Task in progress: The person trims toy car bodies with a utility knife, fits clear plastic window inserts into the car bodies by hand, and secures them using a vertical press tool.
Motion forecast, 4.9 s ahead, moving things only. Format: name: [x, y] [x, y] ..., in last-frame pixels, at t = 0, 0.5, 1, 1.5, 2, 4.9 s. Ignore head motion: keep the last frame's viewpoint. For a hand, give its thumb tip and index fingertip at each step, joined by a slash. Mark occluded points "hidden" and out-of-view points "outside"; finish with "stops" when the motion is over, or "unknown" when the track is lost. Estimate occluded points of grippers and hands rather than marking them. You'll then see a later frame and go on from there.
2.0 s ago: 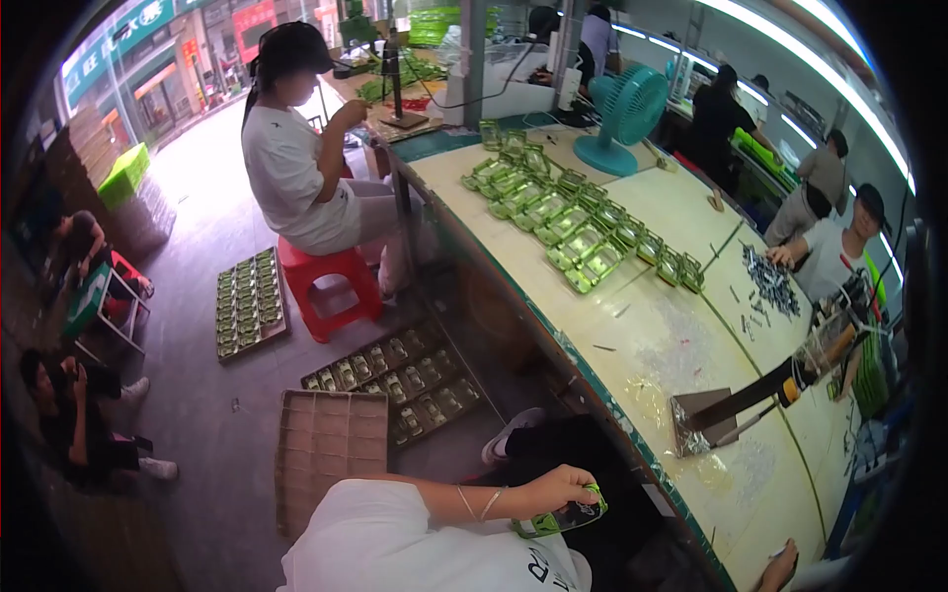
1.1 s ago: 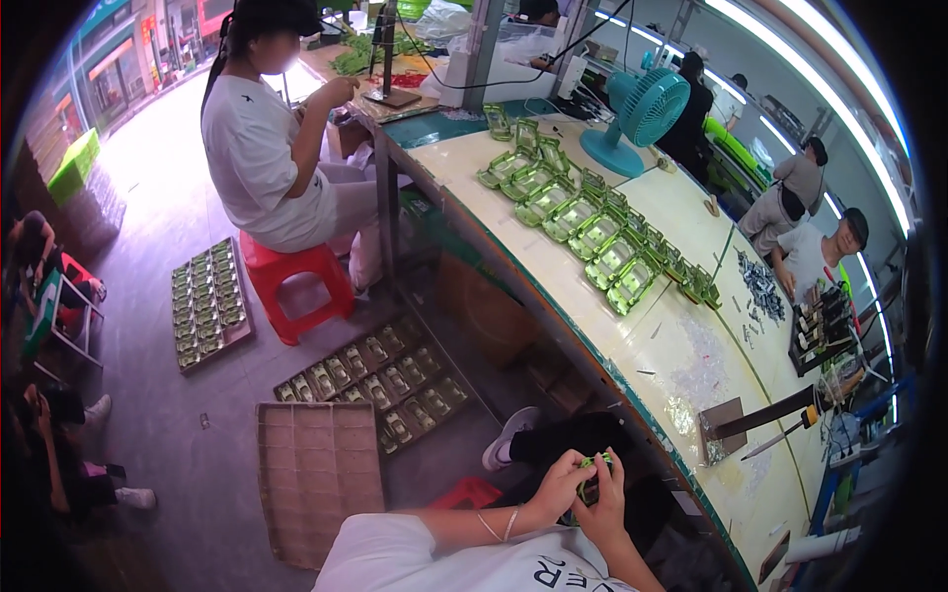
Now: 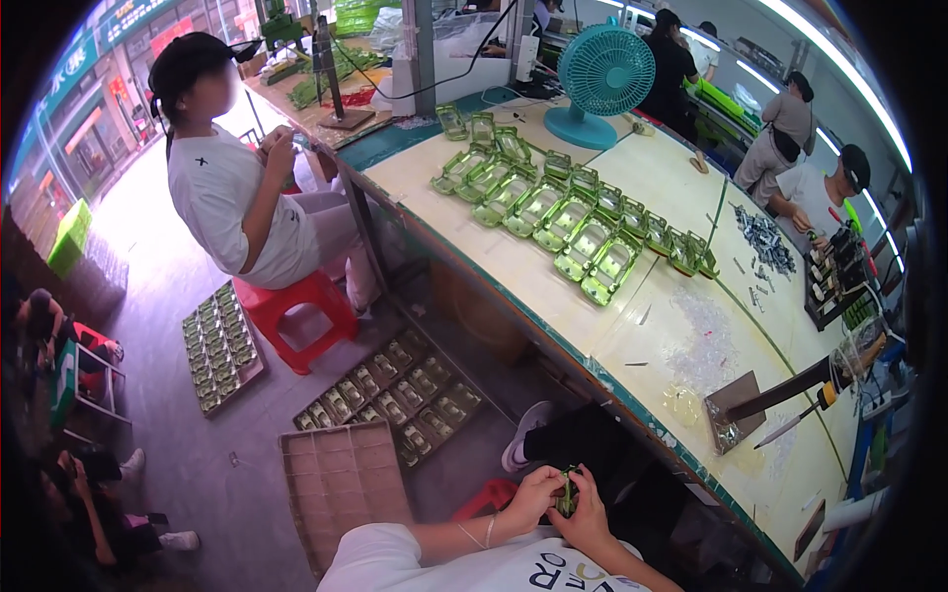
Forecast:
green toy car body: [564, 494] [578, 500] [577, 495] [584, 498] [587, 496] [633, 546]
left hand: [562, 476]/[563, 478] [573, 480]/[574, 484] [575, 479]/[576, 480] [582, 480]/[580, 482] [578, 472]/[571, 471] unknown
right hand: [548, 511]/[572, 474] [559, 513]/[580, 481] [557, 513]/[582, 475] [564, 513]/[586, 478] [565, 516]/[589, 480] [618, 546]/[652, 524]

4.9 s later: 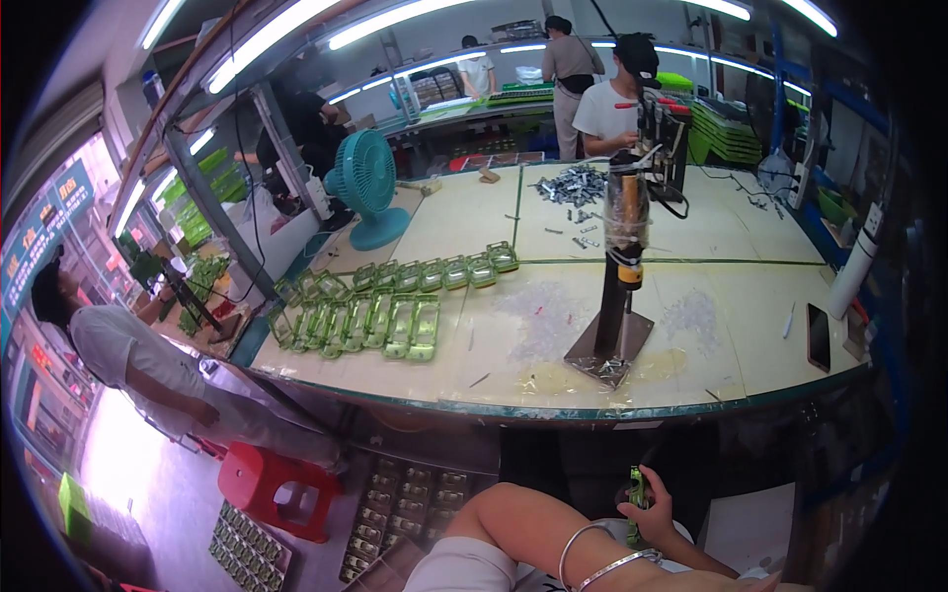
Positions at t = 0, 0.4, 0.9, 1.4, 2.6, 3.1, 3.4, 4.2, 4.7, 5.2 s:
green toy car body: [635, 500] [716, 469] [740, 408] [776, 312] [749, 300] stops
right hand: [619, 510]/[638, 472] [697, 478]/[724, 434] [723, 416]/[748, 375] [756, 322]/[764, 286] [740, 305]/[744, 285] [741, 308]/[746, 285] [741, 306]/[744, 288] [739, 303]/[742, 284] [738, 263]/[741, 237] [697, 93]/[663, 64]

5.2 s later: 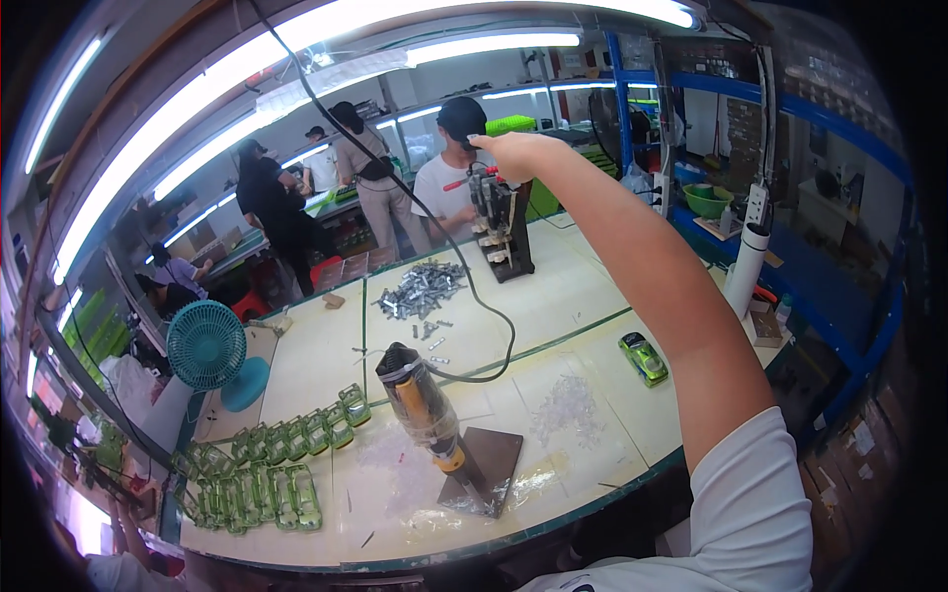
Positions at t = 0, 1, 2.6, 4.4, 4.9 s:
right hand: [519, 166]/[475, 141] [495, 152]/[474, 127] outside unknown

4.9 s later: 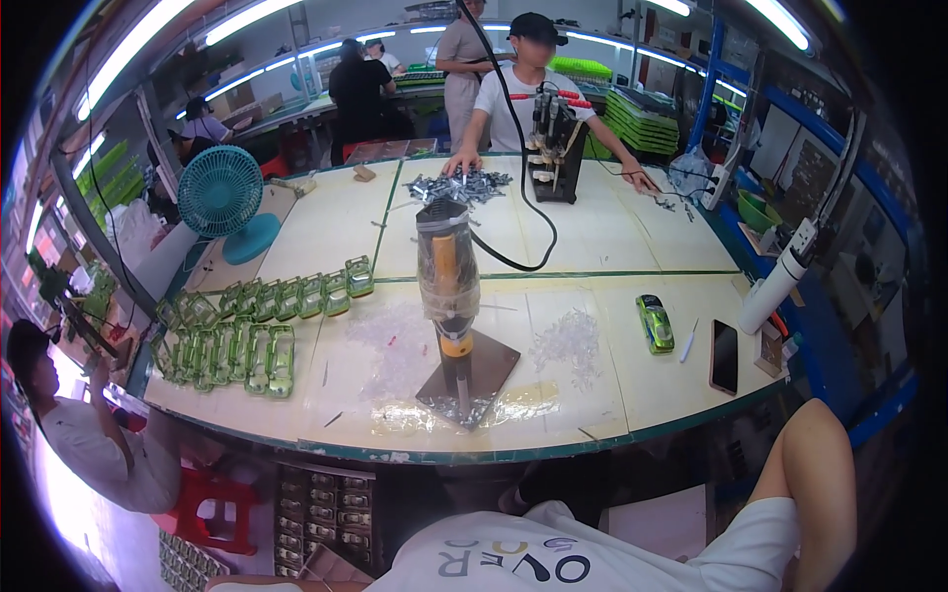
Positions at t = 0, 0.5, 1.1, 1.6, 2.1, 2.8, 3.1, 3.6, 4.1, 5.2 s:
green toy car body: [653, 323] [653, 323] [653, 323] [653, 323] [653, 323] [653, 323] [647, 317] [607, 461] [467, 546] [459, 591]
blue utility knife: hidden hidden [363, 169] [404, 230] [364, 162] [624, 452] [661, 302] [637, 481] [567, 527] [512, 583]
left hand: [385, 585]/[376, 583] [300, 366]/[297, 366] [358, 179]/[364, 194] [397, 212]/[389, 216] [357, 169]/[369, 177] [549, 507]/[557, 504] [488, 535]/[490, 535] [552, 536]/[557, 489] [503, 561]/[471, 522] outside/[463, 574]

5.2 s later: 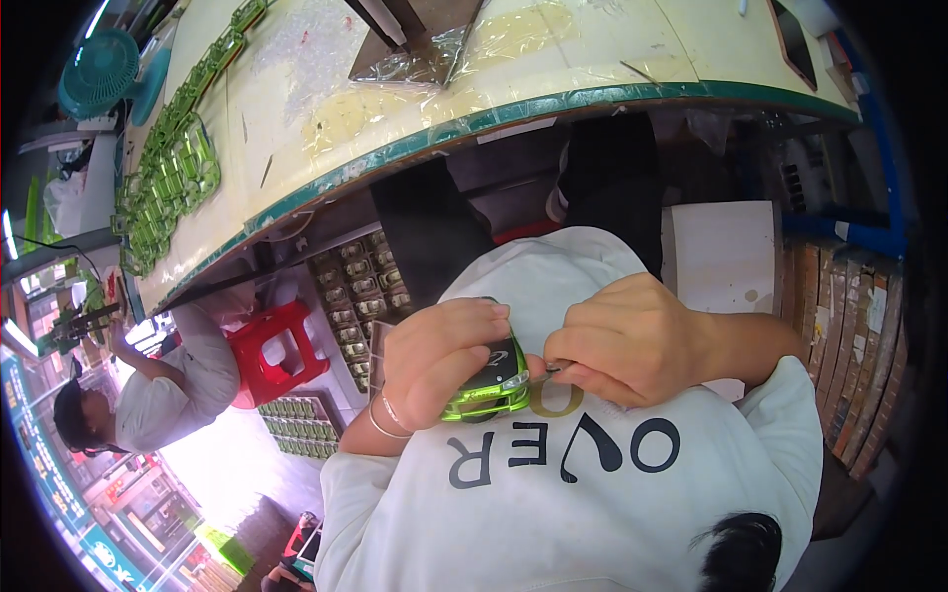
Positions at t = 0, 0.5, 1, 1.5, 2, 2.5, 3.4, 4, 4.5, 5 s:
green toy car body: [489, 380] [493, 368] [492, 371] [495, 376] [505, 386] [510, 392] [514, 393] [502, 385] [510, 382] [518, 375]
blue utility knife: [570, 364] [553, 358] [548, 361] [548, 368] [555, 379] [561, 383] [559, 387] [602, 359] [605, 356] [608, 352]
left hand: [518, 375]/[486, 350] [541, 387]/[493, 335] [541, 398]/[494, 340] [544, 406]/[499, 346] [541, 416]/[508, 357] [546, 421]/[514, 363] [547, 421]/[518, 366] [545, 395]/[493, 358] [541, 384]/[494, 355] [546, 376]/[504, 348]
right hand: [560, 381]/[562, 364] [561, 370]/[559, 356] [558, 374]/[558, 360] [562, 377]/[561, 363] [572, 388]/[575, 375] [577, 394]/[587, 385] [581, 401]/[596, 393] [592, 382]/[569, 351] [595, 375]/[570, 345] [608, 370]/[585, 337]

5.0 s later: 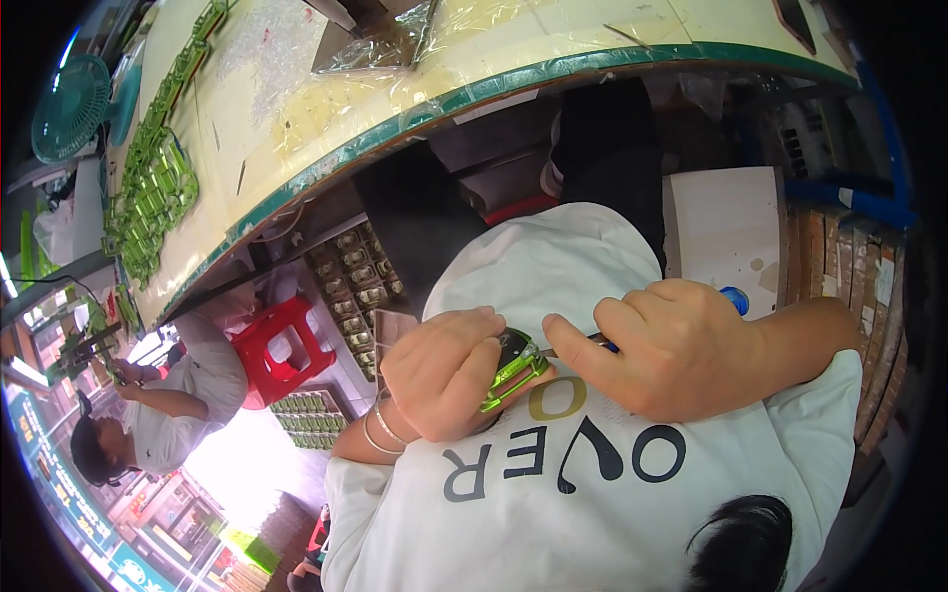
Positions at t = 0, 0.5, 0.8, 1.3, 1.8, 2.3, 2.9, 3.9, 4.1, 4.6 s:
green toy car body: [511, 371] [512, 370] [516, 366] [471, 375] [479, 353] [489, 355] [499, 350] [459, 334] [441, 288] [438, 271]
blue utility knife: [607, 342] [608, 342] [611, 336] [701, 227] [602, 308] [598, 311] [601, 307] [587, 284] [600, 261] [620, 226]
left hand: [542, 370]/[494, 345] [542, 371]/[498, 344] [544, 364]/[504, 336] [513, 368]/[461, 330] [525, 356]/[467, 317] [530, 355]/[477, 322] [532, 347]/[485, 313] [512, 338]/[440, 296] [480, 295]/[432, 256] [408, 238]/[409, 235]
right hand: [608, 361]/[581, 328] [608, 363]/[581, 329] [612, 350]/[602, 329] [642, 241]/[632, 224] [610, 337]/[555, 311] [602, 339]/[564, 315] [607, 335]/[575, 308] [596, 313]/[544, 287] [593, 104]/[574, 99] [624, 194]/[588, 205]

